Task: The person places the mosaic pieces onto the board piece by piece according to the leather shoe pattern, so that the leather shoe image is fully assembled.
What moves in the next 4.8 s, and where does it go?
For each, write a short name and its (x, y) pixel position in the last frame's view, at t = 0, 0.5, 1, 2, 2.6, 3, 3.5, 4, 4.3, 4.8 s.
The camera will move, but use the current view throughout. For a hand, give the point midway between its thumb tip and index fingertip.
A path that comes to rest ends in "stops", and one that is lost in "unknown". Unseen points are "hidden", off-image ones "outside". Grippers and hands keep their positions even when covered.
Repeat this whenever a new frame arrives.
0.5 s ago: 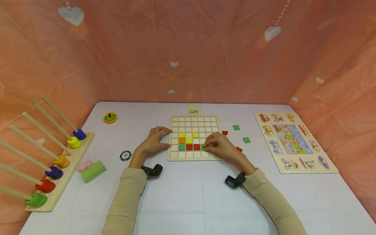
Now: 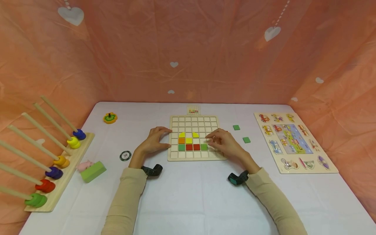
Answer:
green square tile: (236, 127) (236, 127) (236, 127) (218, 136) (212, 147) stops
right hand: (206, 142) (227, 128) (233, 126) (215, 136) (209, 149) (210, 145) (234, 134) (242, 138) (245, 139) (237, 135)

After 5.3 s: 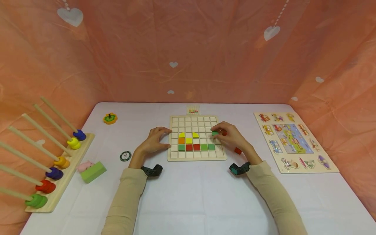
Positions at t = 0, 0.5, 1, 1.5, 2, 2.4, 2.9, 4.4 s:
green square tile: (215, 134) (199, 140) stops
red square tile: (238, 151) (238, 151) (238, 151) (238, 151) (238, 151) (238, 151) (238, 151) (206, 140)
right hand: (211, 134) (195, 141) (195, 144) (194, 143) (201, 135) (217, 130) (231, 143) (203, 140)

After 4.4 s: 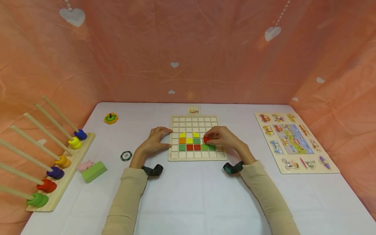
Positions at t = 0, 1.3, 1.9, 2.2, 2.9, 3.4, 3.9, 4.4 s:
red quarter-circle tile: (226, 133) (226, 133) (226, 133) (226, 133) (226, 133) (225, 131) (214, 137) (211, 140)
right hand: (204, 140) (201, 142) (202, 140) (213, 129) (223, 132) (223, 132) (212, 136) (208, 139)

